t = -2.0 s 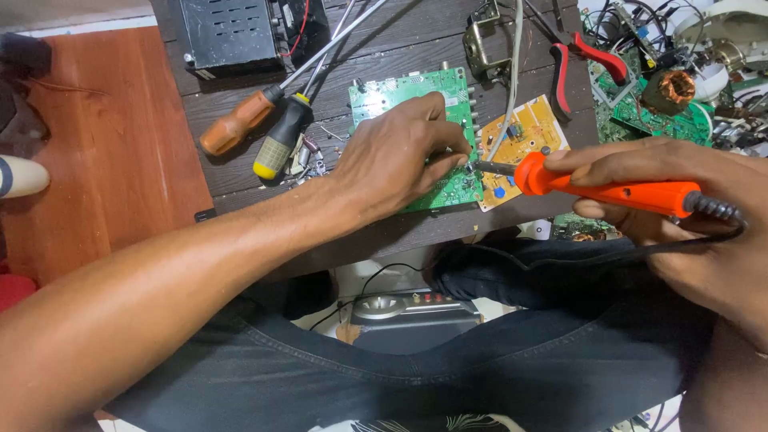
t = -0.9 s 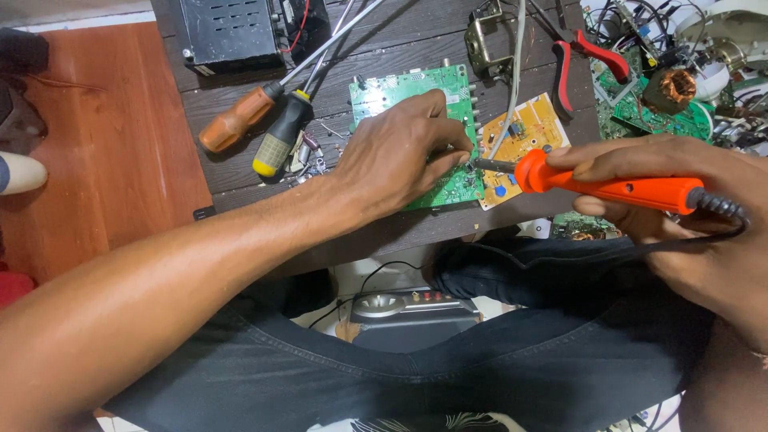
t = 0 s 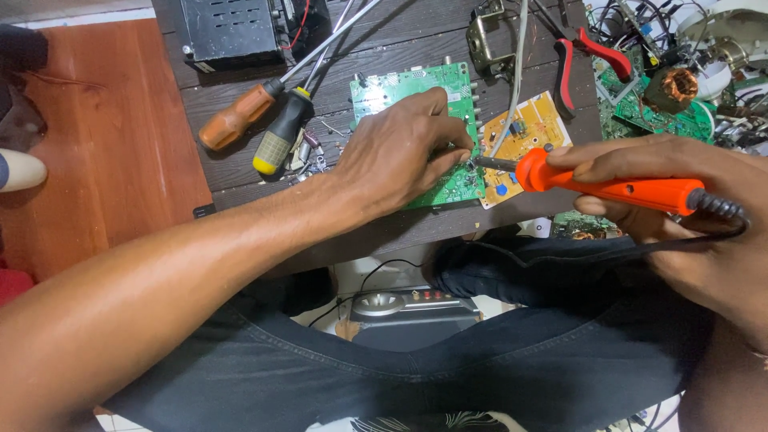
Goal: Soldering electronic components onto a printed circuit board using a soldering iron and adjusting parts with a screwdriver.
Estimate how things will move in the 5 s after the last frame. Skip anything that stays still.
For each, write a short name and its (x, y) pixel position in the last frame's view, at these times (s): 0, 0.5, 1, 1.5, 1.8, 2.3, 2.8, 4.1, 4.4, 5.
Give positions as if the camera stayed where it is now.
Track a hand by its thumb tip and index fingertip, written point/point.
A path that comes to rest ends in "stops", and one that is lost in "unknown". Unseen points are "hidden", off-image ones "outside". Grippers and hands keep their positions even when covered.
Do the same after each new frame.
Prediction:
right hand: (612, 211)/(580, 179) (605, 206)/(587, 181) (605, 207)/(578, 183) (613, 219)/(576, 185) (609, 218)/(577, 186) (650, 219)/(585, 190) (621, 207)/(584, 188) (601, 199)/(592, 168) (603, 198)/(594, 175) (624, 206)/(597, 188)

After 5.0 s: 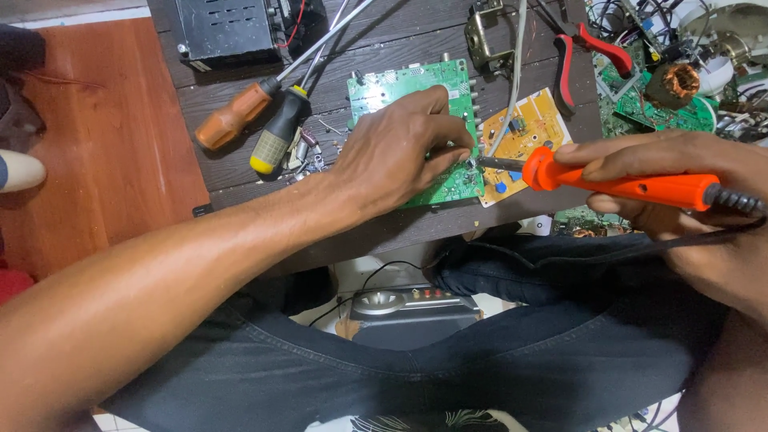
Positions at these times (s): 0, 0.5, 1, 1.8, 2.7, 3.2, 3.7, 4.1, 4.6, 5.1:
right hand: (622, 204)/(594, 186) (600, 201)/(585, 184) (613, 199)/(587, 183) (607, 206)/(586, 183) (602, 204)/(585, 180) (613, 206)/(594, 178) (610, 205)/(595, 179) (599, 201)/(593, 179) stops

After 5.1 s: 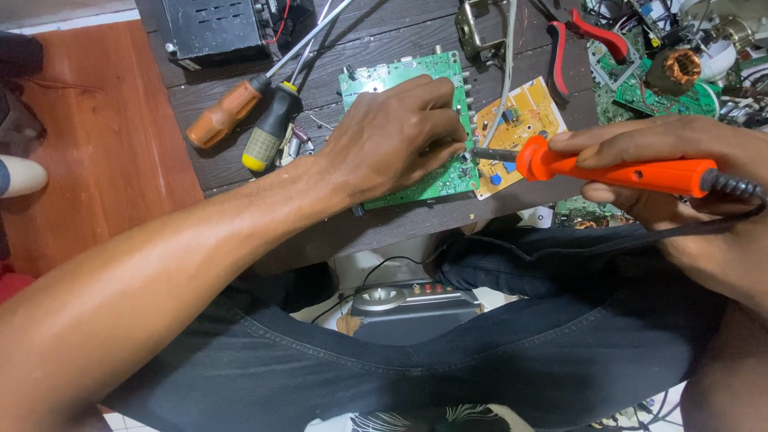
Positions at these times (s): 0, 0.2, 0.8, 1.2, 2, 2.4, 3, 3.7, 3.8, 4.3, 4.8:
orange soldering iron: (593, 168) (592, 169) (590, 168) (591, 165) (595, 162) (592, 163) (594, 165) (601, 162) (601, 162) (608, 159) (652, 130)
right hand: (591, 187)/(582, 166) (592, 192)/(579, 168) (593, 192)/(579, 168) (590, 186)/(583, 165) (590, 179)/(590, 153) (594, 182)/(591, 157) (592, 179)/(590, 158) (590, 173)/(592, 154) (589, 174)/(593, 154) (599, 177)/(599, 153) (651, 136)/(632, 101)

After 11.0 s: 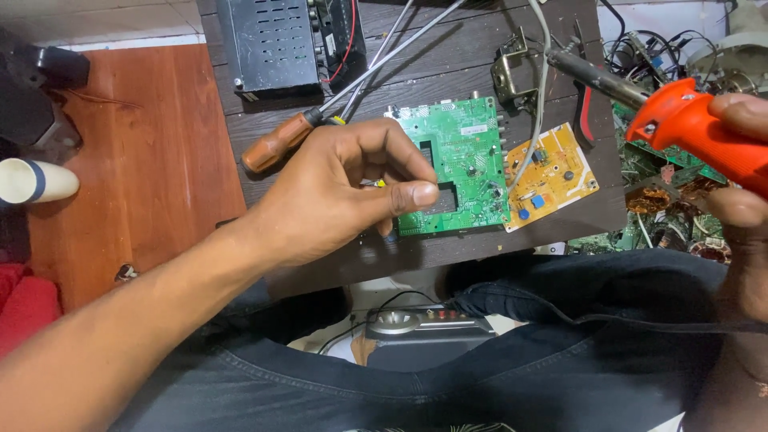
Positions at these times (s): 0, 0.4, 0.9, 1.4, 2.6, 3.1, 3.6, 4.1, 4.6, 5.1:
orange soldering iron: (696, 130) (704, 133) (736, 139) (756, 143) (696, 127) (654, 111) (636, 103) (632, 106) (627, 107) (625, 112)
left hand: (437, 193)/(426, 189) (461, 183)/(447, 174) (493, 164)/(480, 157) (489, 137)/(490, 133) (459, 146)/(459, 139) (478, 133)/(483, 125) (468, 127)/(486, 118) (476, 128)/(483, 123) stops
right hand: (739, 181)/(731, 113) (745, 182)/(734, 114) outside/(764, 123) outside (681, 126)/(722, 101) (645, 111)/(667, 82) (629, 104)/(653, 79) (624, 107)/(650, 82) (620, 108)/(645, 86) (618, 111)/(642, 87)

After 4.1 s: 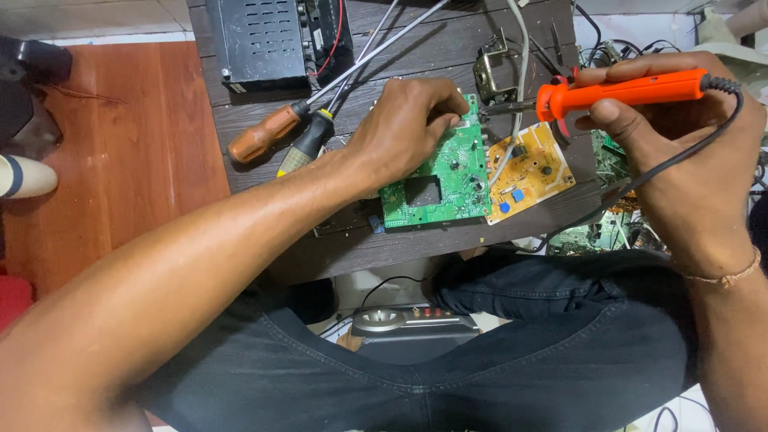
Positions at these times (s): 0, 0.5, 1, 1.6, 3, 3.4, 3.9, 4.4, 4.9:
orange soldering iron: (600, 96) (596, 97) (594, 101) (592, 101) (576, 111) (573, 120) (583, 111) (568, 121) (590, 110)
right hand: (592, 97)/(615, 73) (589, 98)/(611, 77) (587, 100)/(608, 78) (581, 102)/(608, 78) (563, 119)/(579, 98) (563, 130)/(573, 109) (573, 122)/(592, 94) (558, 132)/(569, 112) (576, 114)/(601, 95)

